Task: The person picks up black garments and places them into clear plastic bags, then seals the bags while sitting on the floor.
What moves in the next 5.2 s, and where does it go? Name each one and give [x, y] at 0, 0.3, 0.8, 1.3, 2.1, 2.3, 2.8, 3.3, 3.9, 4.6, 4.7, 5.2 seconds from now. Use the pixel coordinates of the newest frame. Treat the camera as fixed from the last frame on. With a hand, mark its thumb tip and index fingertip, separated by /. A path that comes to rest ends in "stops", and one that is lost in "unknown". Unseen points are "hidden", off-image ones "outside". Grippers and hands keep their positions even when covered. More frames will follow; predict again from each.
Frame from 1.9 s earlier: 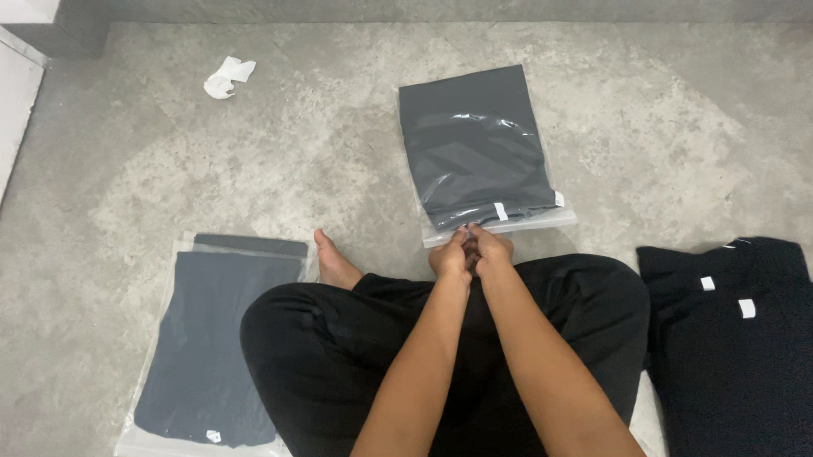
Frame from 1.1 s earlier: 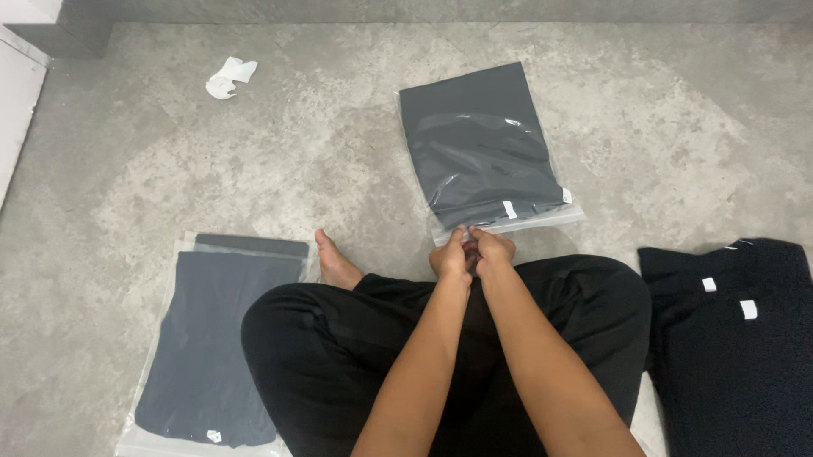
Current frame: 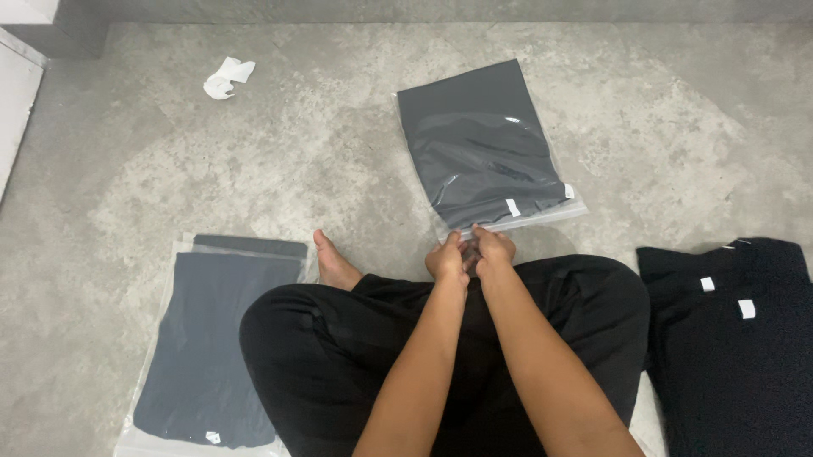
black garment in clear zip bag: [483, 150] [482, 149] [484, 149] [483, 148] [480, 149] [480, 150] [473, 155] [464, 169] [462, 176] [461, 173] [460, 175] [464, 184]
left hand: [457, 233]/[455, 237] [456, 232]/[454, 236] [456, 232]/[454, 236] [455, 232]/[453, 236] [453, 232]/[451, 236] [451, 233]/[449, 237] [453, 231]/[449, 236] [437, 218]/[413, 200] [445, 211]/[424, 182] [434, 192]/[419, 176] [413, 192]/[392, 184] [413, 195]/[405, 185]
right hand: [471, 224]/[480, 230] [467, 225]/[473, 232] [464, 225]/[472, 232] [464, 225]/[474, 232] [469, 226]/[479, 230] [474, 224]/[483, 229] [478, 222]/[486, 229] [489, 193]/[513, 163] [462, 176]/[483, 142] [477, 167]/[491, 150] [499, 170]/[526, 154] [507, 179]/[522, 165]

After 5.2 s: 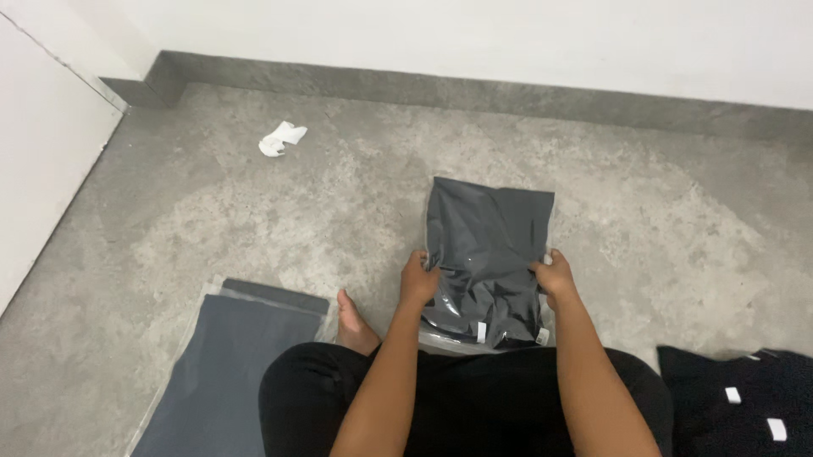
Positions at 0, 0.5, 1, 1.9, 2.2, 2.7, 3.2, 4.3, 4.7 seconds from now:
black garment in clear zip bag: [488, 264] [391, 252] [139, 409] [181, 430] [188, 430] [301, 301] stops
folded black T-shirt: [765, 438] [765, 438] [765, 438] [765, 438] [765, 438] [765, 438] [765, 438] [556, 311] [560, 350]
left hand: [437, 268]/[429, 256] [290, 247]/[286, 222] outside outside/[230, 424] outside/[233, 423] [186, 431]/[174, 414] [447, 279]/[439, 272] [517, 320]/[483, 312] [514, 322]/[500, 319]
right hand: [529, 263]/[544, 250] [448, 294]/[469, 270] [222, 426]/[265, 365] outside outside outside [559, 321]/[554, 312] [608, 378]/[611, 377] [615, 395]/[605, 385]

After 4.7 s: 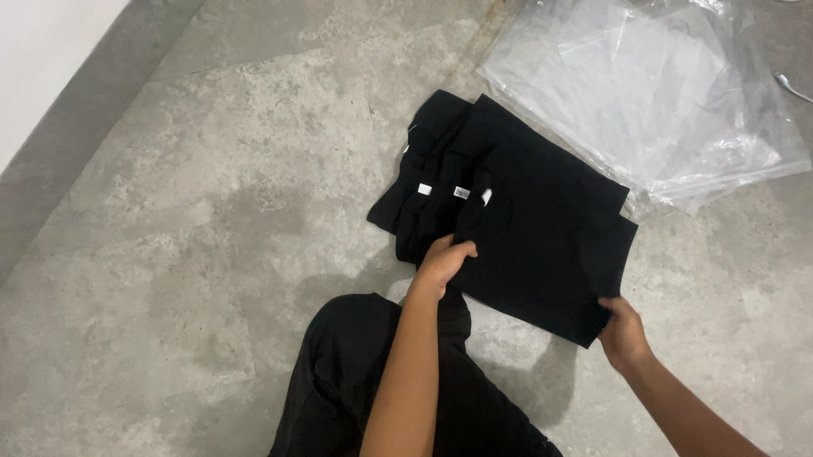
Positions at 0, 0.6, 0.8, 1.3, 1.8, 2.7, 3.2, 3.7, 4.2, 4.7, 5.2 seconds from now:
folded black T-shirt: [546, 254] [544, 252] [556, 264] [735, 289] [494, 177] [442, 173] [440, 208] [441, 191] [442, 172] stops
left hand: [480, 249]/[472, 239] [484, 250]/[472, 238] [491, 255]/[489, 241] [595, 252]/[603, 229] [363, 199]/[362, 178] [369, 221]/[359, 217] outside outside outside outside unknown
right hand: [600, 297]/[593, 285] [604, 277]/[609, 262] [619, 282]/[626, 265] [801, 360]/outside [609, 176]/[635, 133] [530, 190]/[538, 181] [489, 215]/[489, 206] unknown

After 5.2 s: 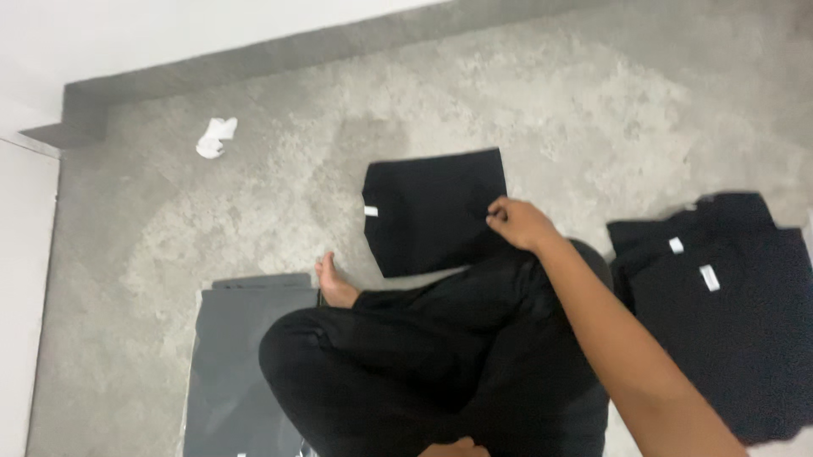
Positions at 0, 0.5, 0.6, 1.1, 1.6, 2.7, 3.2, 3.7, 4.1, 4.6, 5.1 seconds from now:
empty clear plastic zip bag: hidden hidden hidden hidden outside outside outside outside [695, 258] [358, 189] [355, 214]
right hand: [488, 222]/[491, 214] [483, 225]/[485, 220] [482, 225]/[485, 221] [649, 235]/[652, 224] outside outside outside outside [732, 288]/[715, 263] [468, 198]/[475, 188] [468, 233]/[478, 203]

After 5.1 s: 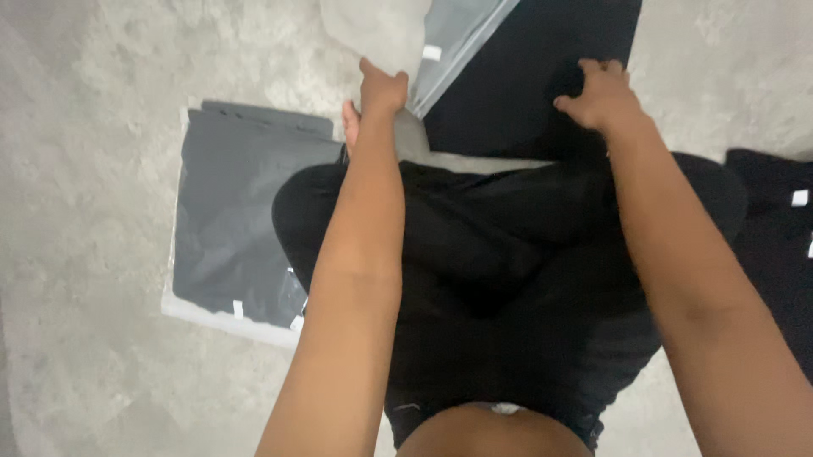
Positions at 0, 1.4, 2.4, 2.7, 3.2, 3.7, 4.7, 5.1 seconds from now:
folded black T-shirt: [527, 74] [524, 71] [549, 71] [554, 64] [582, 54] [591, 50] [608, 47] [607, 50]
empty clear plastic zip bag: [406, 32] outside outside outside outside outside stops
left hand: [398, 72]/[358, 59] [440, 80]/[418, 82] [434, 77]/[415, 45] [455, 67]/[437, 60] [475, 77]/[473, 76] [491, 91]/[489, 41] [508, 96]/[502, 84] [508, 107]/[507, 93]
right hand: [557, 100]/[585, 58] [572, 79]/[588, 57] [650, 60]/[665, 43] [636, 94]/[659, 80] [691, 34]/[748, 17] [591, 68]/[626, 87] [592, 48]/[636, 42] [590, 48]/[633, 45]

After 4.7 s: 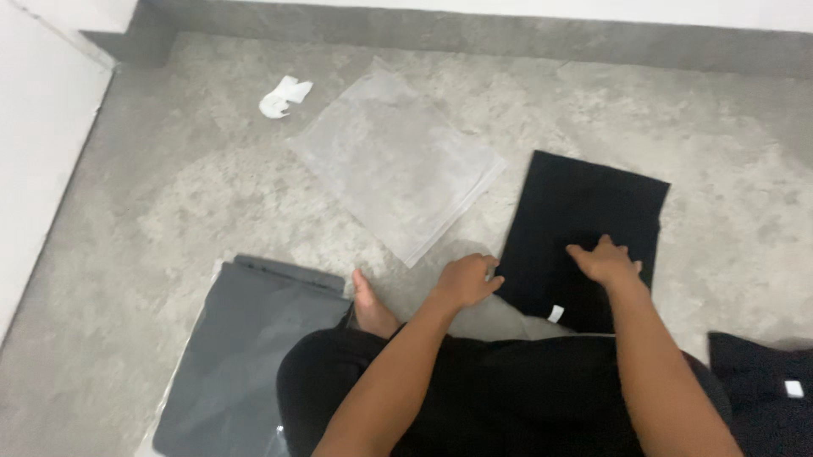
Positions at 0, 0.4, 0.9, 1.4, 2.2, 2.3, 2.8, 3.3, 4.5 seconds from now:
folded black T-shirt: [584, 241] [584, 244] [586, 247] [593, 252] [598, 251] [599, 245] [601, 238] [598, 242] [592, 244]
empty clear plastic zip bag: [396, 161] [396, 161] [396, 161] [396, 161] [396, 161] [396, 161] [396, 161] [426, 174] [422, 174]
left hand: [502, 279]/[497, 266] [503, 287]/[501, 273] [508, 295]/[507, 280] [510, 299]/[517, 283] [529, 315]/[528, 303] [526, 302]/[527, 294] [468, 248]/[463, 225] [497, 265]/[497, 241] [513, 242]/[491, 237]
right hand: [570, 245]/[607, 241] [569, 245]/[604, 243] [570, 244]/[606, 241] [577, 239]/[618, 236] [517, 284]/[559, 236] [520, 288]/[557, 236] [576, 329]/[559, 259] [566, 250]/[585, 227] [581, 161]/[595, 164]

